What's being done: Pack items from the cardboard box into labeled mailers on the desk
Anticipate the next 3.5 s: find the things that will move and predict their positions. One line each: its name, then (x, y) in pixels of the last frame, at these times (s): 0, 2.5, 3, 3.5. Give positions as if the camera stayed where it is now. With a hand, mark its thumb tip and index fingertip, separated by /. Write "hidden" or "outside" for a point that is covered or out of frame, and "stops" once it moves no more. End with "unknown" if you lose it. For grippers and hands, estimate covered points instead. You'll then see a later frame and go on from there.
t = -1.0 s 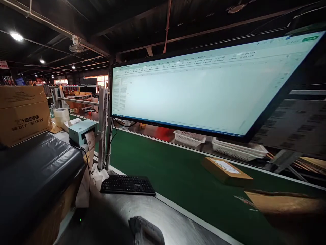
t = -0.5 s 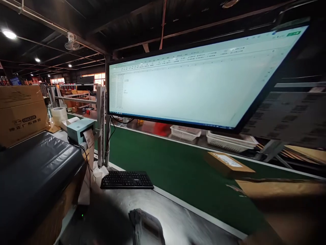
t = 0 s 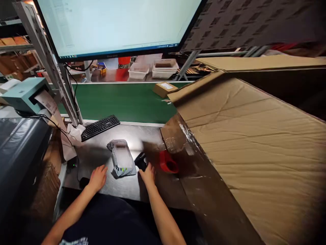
gray-white plastic package: (122, 158) hidden (181, 204) outside
black plastic mailer: (21, 150) outside (71, 158) (113, 144)
left hand: (104, 176)/(107, 168) (18, 180)/(20, 162) (120, 157)/(121, 152) (134, 158)/(134, 155)

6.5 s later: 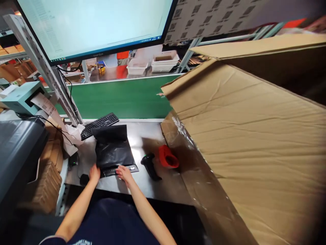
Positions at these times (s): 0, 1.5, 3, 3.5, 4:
black plastic mailer: (114, 150) (122, 156) (122, 161) stops
left hand: (97, 167)/(97, 163) (103, 175)/(105, 174) (101, 193)/(99, 197) (94, 179)/(98, 172) (98, 176)/(107, 170)
right hand: (120, 164)/(121, 164) (147, 178)/(146, 173) unknown

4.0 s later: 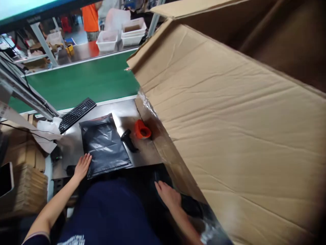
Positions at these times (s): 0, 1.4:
left hand: (85, 165)/(92, 156) (80, 155)/(83, 161)
right hand: (156, 180)/(157, 183) (121, 144)/(123, 148)

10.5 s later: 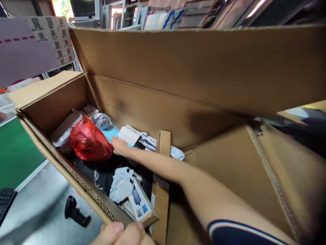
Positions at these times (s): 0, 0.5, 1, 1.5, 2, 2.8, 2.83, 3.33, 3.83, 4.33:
bubble-wrapped blue package: (116, 136) (109, 132) (149, 131) outside outside outside outside outside outside outside
right hand: (116, 149)/(113, 138) (116, 135)/(114, 133) (137, 103)/(133, 103) unknown

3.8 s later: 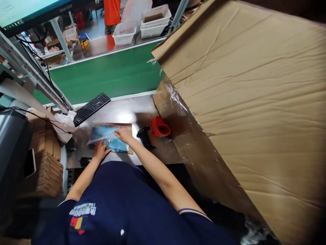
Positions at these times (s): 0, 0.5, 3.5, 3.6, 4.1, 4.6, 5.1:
left hand: (112, 149)/(109, 143) (111, 150)/(112, 143) (100, 142)/(106, 140) (100, 143)/(106, 141) stops
right hand: (116, 134)/(114, 133) (118, 137)/(113, 136) (124, 143)/(124, 141) (124, 142)/(123, 142) (124, 148)/(123, 141) (122, 149)/(121, 146) (122, 149)/(120, 148)

